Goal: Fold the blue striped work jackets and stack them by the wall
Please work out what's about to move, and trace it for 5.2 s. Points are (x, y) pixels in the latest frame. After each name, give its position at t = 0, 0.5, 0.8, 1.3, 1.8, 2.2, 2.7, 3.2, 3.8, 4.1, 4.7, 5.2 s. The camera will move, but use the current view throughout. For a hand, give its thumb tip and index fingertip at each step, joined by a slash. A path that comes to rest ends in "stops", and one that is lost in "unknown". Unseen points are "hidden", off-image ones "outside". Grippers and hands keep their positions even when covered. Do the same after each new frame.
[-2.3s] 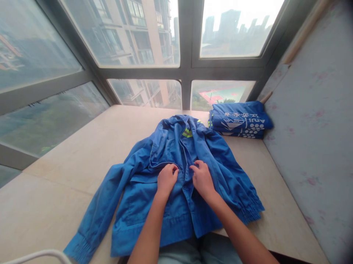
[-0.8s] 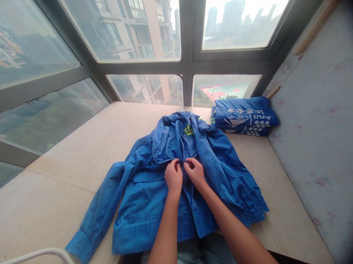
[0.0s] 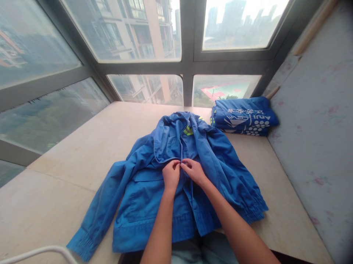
left hand: (178, 164)/(181, 162) (181, 163)/(181, 163) (178, 164)/(178, 162) (178, 165)/(177, 162) (179, 163)/(176, 160) (179, 162)/(177, 161) (179, 164)/(180, 162) (166, 168)/(165, 166) (171, 141)/(170, 139) (179, 147)/(180, 144) (180, 153)/(180, 152) (181, 150)/(181, 150)
right hand: (182, 165)/(180, 163) (182, 166)/(181, 164) (183, 166)/(181, 165) (181, 164)/(182, 165) (181, 161)/(182, 162) (181, 163)/(183, 166) (183, 160)/(182, 162) (190, 161)/(191, 156) (195, 165)/(191, 161) (195, 165)/(193, 158) (187, 152)/(185, 151) (187, 151)/(185, 148)

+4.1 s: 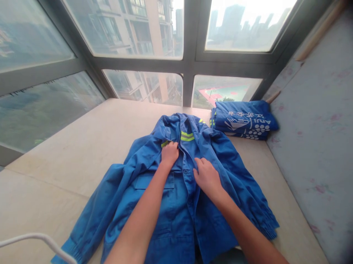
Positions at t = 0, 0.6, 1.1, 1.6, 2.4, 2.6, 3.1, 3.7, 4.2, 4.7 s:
left hand: (178, 148)/(179, 145) (178, 155)/(179, 154) (180, 152)/(180, 152) (181, 154)/(182, 154) (180, 154)/(182, 153) (181, 153)/(182, 153) (181, 153)/(183, 153) (180, 152)/(180, 153) (180, 150)/(180, 152) (179, 150)/(177, 149)
right hand: (195, 169)/(193, 161) (186, 154)/(184, 153) (186, 153)/(184, 150) (185, 154)/(183, 152) stops

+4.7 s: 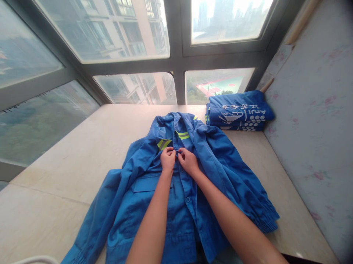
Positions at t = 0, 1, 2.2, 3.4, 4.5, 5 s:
left hand: (175, 150)/(173, 149) (174, 154)/(173, 153) (172, 134)/(171, 133) stops
right hand: (179, 155)/(177, 152) (179, 151)/(181, 152) (180, 136)/(178, 133) (177, 137)/(176, 137) (178, 139)/(174, 136) (176, 136)/(175, 136)

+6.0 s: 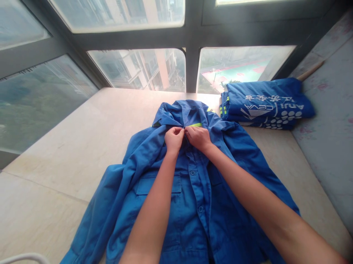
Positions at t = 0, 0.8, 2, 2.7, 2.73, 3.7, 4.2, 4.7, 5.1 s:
blue striped work jacket: (190, 172) (189, 172) (185, 175) (177, 160) (176, 158) (177, 160) (178, 167) (177, 161) (175, 160)
left hand: (184, 130)/(183, 130) (183, 130)/(182, 130) (167, 178)/(165, 164) (154, 161)/(153, 149) (154, 160)/(153, 148) (108, 215)/(106, 198) (99, 213)/(101, 199) (107, 211)/(104, 198) (77, 187)/(84, 175)
right hand: (186, 131)/(187, 133) (186, 128)/(186, 131) (191, 188)/(186, 173) (192, 193)/(186, 179) (198, 199)/(190, 185) (257, 214)/(238, 191) (316, 169)/(310, 157) (263, 204)/(259, 186) (277, 160)/(268, 155)

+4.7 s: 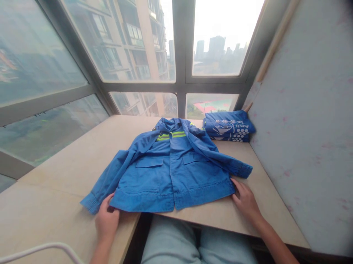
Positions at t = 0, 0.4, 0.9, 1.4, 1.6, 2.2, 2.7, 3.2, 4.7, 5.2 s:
blue striped work jacket: (172, 163) (171, 156) (168, 147) (172, 172) (171, 171) (171, 169) (172, 169) (171, 169) (163, 192) (150, 124)
left hand: (117, 203)/(115, 193) (105, 175)/(108, 170) (87, 166)/(96, 160) (123, 233)/(136, 212) (155, 231)/(168, 212) (173, 225)/(179, 221) (174, 232)/(177, 233) (159, 226)/(168, 219) unknown
right hand: (234, 192)/(230, 180) (232, 155)/(228, 154) (232, 152)/(224, 151) (218, 204)/(215, 193) (194, 194)/(192, 189) (185, 219)/(178, 218) (181, 223)/(177, 227) (188, 229)/(180, 229) (270, 157)/(259, 151) unknown

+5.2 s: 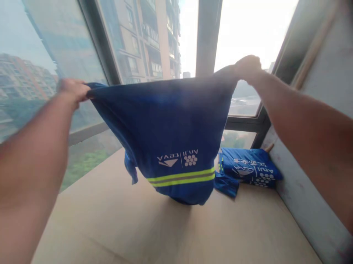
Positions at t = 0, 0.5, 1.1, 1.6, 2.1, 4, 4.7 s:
blue striped work jacket: (181, 176) (175, 114) (185, 199) (184, 211) (182, 211) (168, 207) (173, 207)

